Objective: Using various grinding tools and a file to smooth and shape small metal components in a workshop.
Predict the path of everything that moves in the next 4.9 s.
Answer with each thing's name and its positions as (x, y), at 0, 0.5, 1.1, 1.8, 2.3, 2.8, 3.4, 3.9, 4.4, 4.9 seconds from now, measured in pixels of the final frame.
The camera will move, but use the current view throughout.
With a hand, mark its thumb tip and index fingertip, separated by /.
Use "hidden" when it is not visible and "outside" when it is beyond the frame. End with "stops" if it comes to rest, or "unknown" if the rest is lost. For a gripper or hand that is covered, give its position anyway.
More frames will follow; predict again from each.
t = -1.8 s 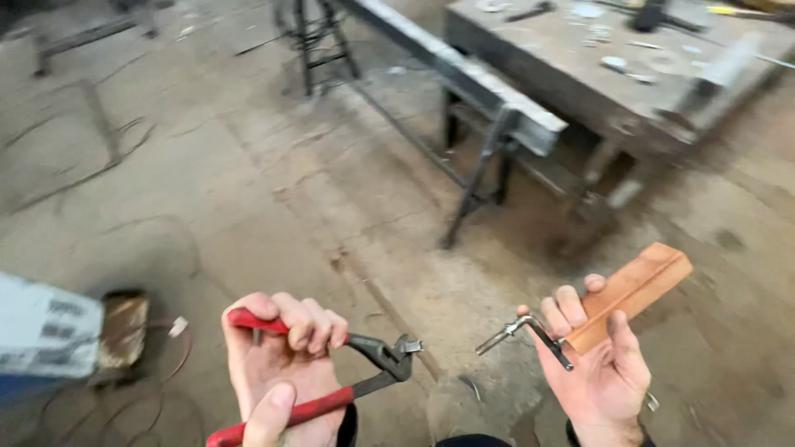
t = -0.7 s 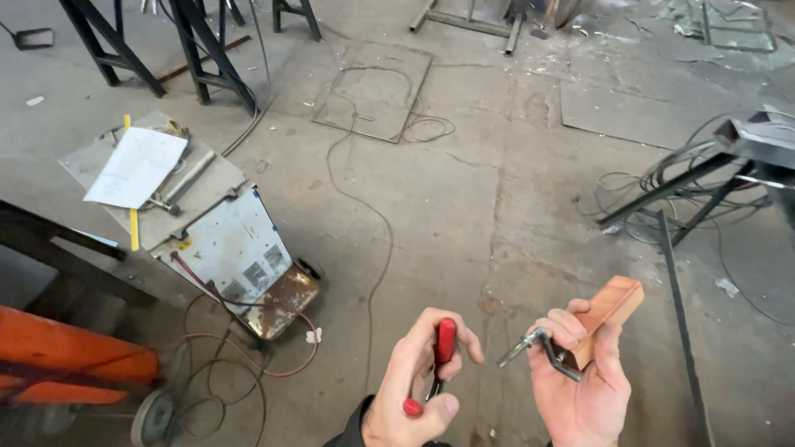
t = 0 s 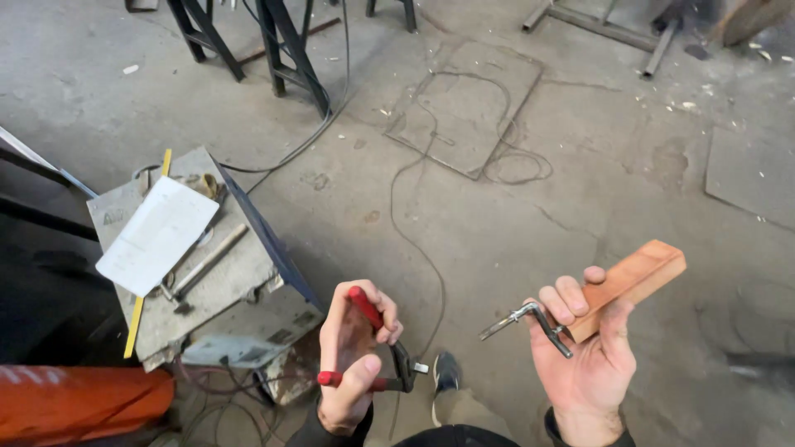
red-handled pliers: (375, 350) (296, 156) (188, 25) outside outside outside outside outside outside outside
wooden handle with bent metal rod: (609, 298) (422, 9) outside outside outside outside outside outside outside outside
left hand: (375, 362)/(377, 299) (282, 135)/(272, 114) (173, 10)/outside outside outside outside outside outside outside outside
right hand: (624, 306)/(599, 277) (427, 18)/(412, 3) outside outside outside outside outside outside outside outside

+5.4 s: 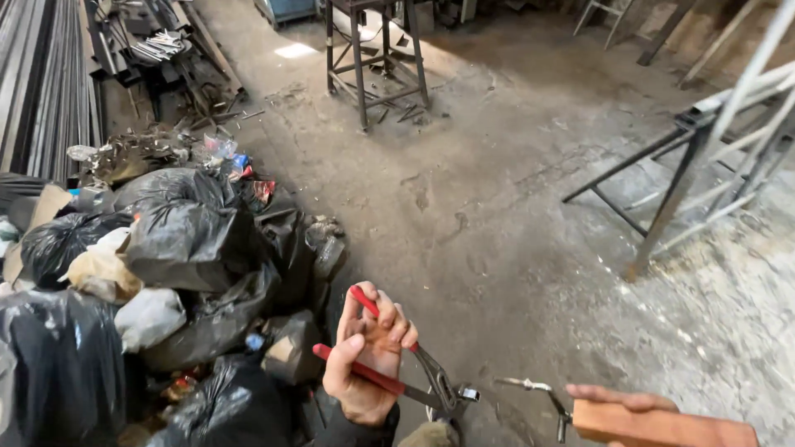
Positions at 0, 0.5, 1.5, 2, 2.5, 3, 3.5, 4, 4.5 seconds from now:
red-handled pliers: (405, 369) (419, 71) outside outside outside outside stops
wooden handle with bent metal rod: (634, 425) (480, 93) (395, 53) (372, 51) (349, 50) (335, 49) (329, 37) (330, 28) outside
left hand: (358, 344)/(371, 295) (419, 54)/(433, 59) outside outside outside outside outside outside (318, 19)/(327, 14)
right hand: (629, 439)/(615, 416) (468, 108)/(482, 84) (398, 52)/(396, 50) unknown

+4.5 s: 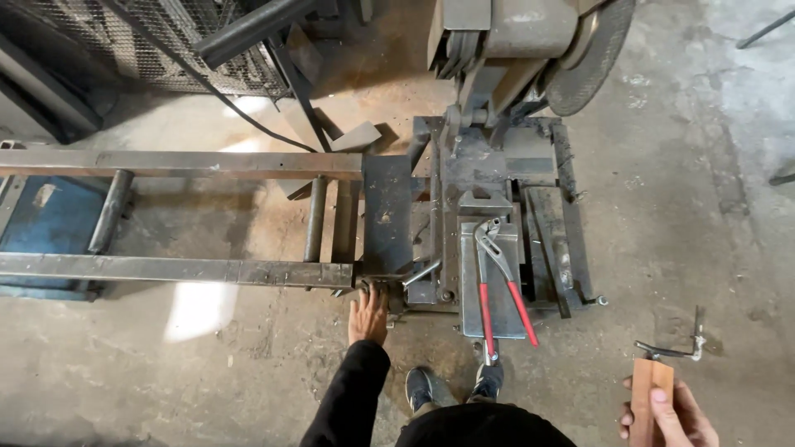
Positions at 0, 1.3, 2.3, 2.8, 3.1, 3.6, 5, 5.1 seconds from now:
wooden handle with bent metal rod: (651, 391) (609, 224) (594, 195) (595, 195) (595, 194) (597, 196) (589, 217) (591, 214)
left hand: (379, 310)/(381, 284) (616, 204)/(619, 213) (579, 181)/(599, 185) (576, 181)/(598, 187) (576, 182)/(597, 188) (577, 182)/(599, 191) (598, 179)/(582, 190) (603, 177)/(582, 182)
right hand: (660, 398)/(647, 376) (603, 240)/(601, 199) (579, 221)/(617, 169) (584, 224)/(621, 164) (583, 228)/(619, 167) (584, 226)/(622, 166) (584, 238)/(563, 193) (585, 237)/(570, 191)

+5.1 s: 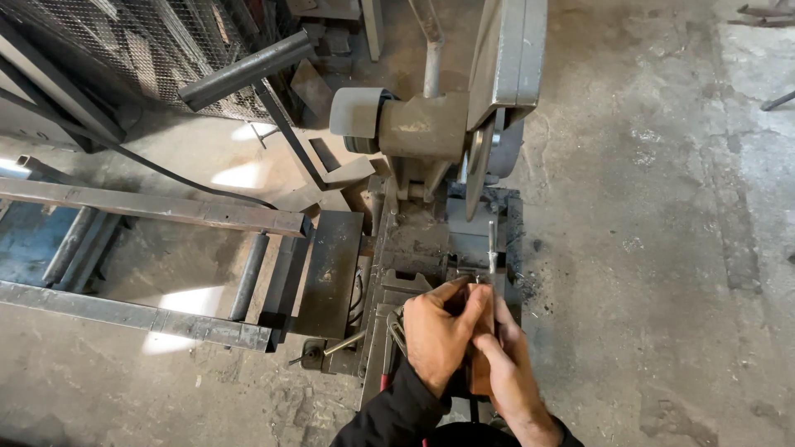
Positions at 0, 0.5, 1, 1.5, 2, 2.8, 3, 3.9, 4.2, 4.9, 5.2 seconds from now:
wooden handle with bent metal rod: (482, 323) (482, 312) (468, 306) (459, 316) (487, 329) (533, 361) (537, 355) (451, 306) (436, 310) (427, 298) (433, 293)
left hand: (483, 292)/(471, 290) (481, 284)/(476, 280) (469, 278)/(458, 278) (461, 283)/(442, 281) (482, 316)/(462, 291) (543, 376)/(523, 342) (550, 376)/(525, 344) (458, 284)/(462, 295) (444, 268)/(460, 273) (433, 250)/(449, 262) (433, 242)/(450, 260)
right hand: (479, 343)/(479, 288) (464, 336)/(492, 286) (453, 329)/(472, 276) (458, 335)/(459, 282) (509, 342)/(482, 320) (554, 365)/(508, 358) (563, 369)/(537, 370) (443, 350)/(459, 301) (471, 329)/(475, 300) (494, 250)/(486, 244) (483, 244)/(473, 243)

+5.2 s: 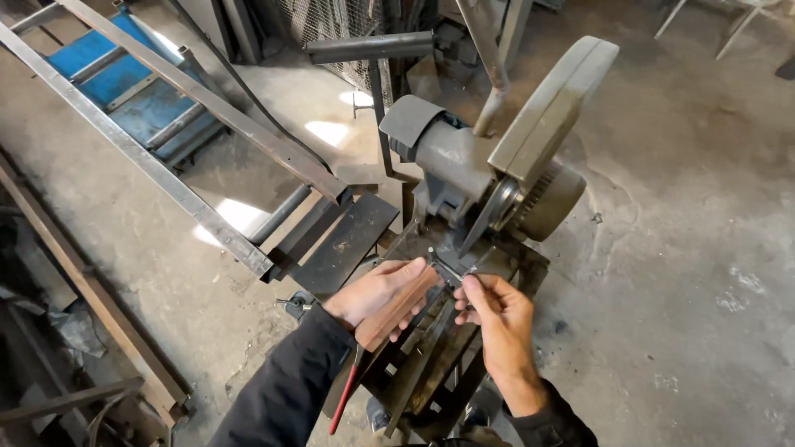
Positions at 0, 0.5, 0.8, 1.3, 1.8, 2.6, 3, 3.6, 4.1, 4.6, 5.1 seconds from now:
wooden handle with bent metal rod: (402, 303) (404, 302) (404, 300) (404, 301) (403, 301) (413, 306) (420, 285) (408, 304) (423, 278) (444, 272) (419, 287)
left hand: (421, 260)/(435, 284) (420, 260)/(425, 289) (419, 259)/(426, 289) (419, 258)/(427, 287) (420, 258)/(428, 284) (422, 263)/(432, 293) (427, 263)/(415, 280) (419, 261)/(423, 294) (426, 259)/(414, 279) (445, 271)/(414, 270) (425, 259)/(420, 291)

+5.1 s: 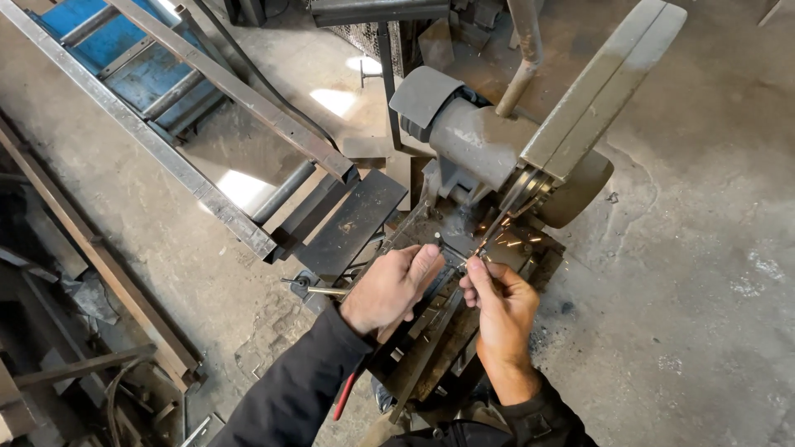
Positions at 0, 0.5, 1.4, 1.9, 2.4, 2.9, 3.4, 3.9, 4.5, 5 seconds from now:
wooden handle with bent metal rod: (429, 279) (418, 296) (440, 276) (415, 303) (406, 292) (412, 282) (429, 267) (447, 270) (434, 268) (410, 295)
left hand: (437, 251)/(430, 283) (433, 253)/(434, 289) (454, 290)/(424, 249) (426, 274)/(445, 272) (416, 261)/(434, 271) (422, 259)/(433, 254) (437, 276)/(430, 249) (455, 288)/(427, 240) (436, 281)/(420, 242) (417, 264)/(437, 279)
right hand: (474, 268)/(473, 270) (475, 268)/(474, 267) (484, 282)/(479, 278) (482, 291)/(493, 281) (459, 297)/(472, 268) (447, 310)/(473, 263) (444, 319)/(473, 266) (444, 322)/(476, 268) (440, 323)/(476, 266) (435, 323)/(477, 265)

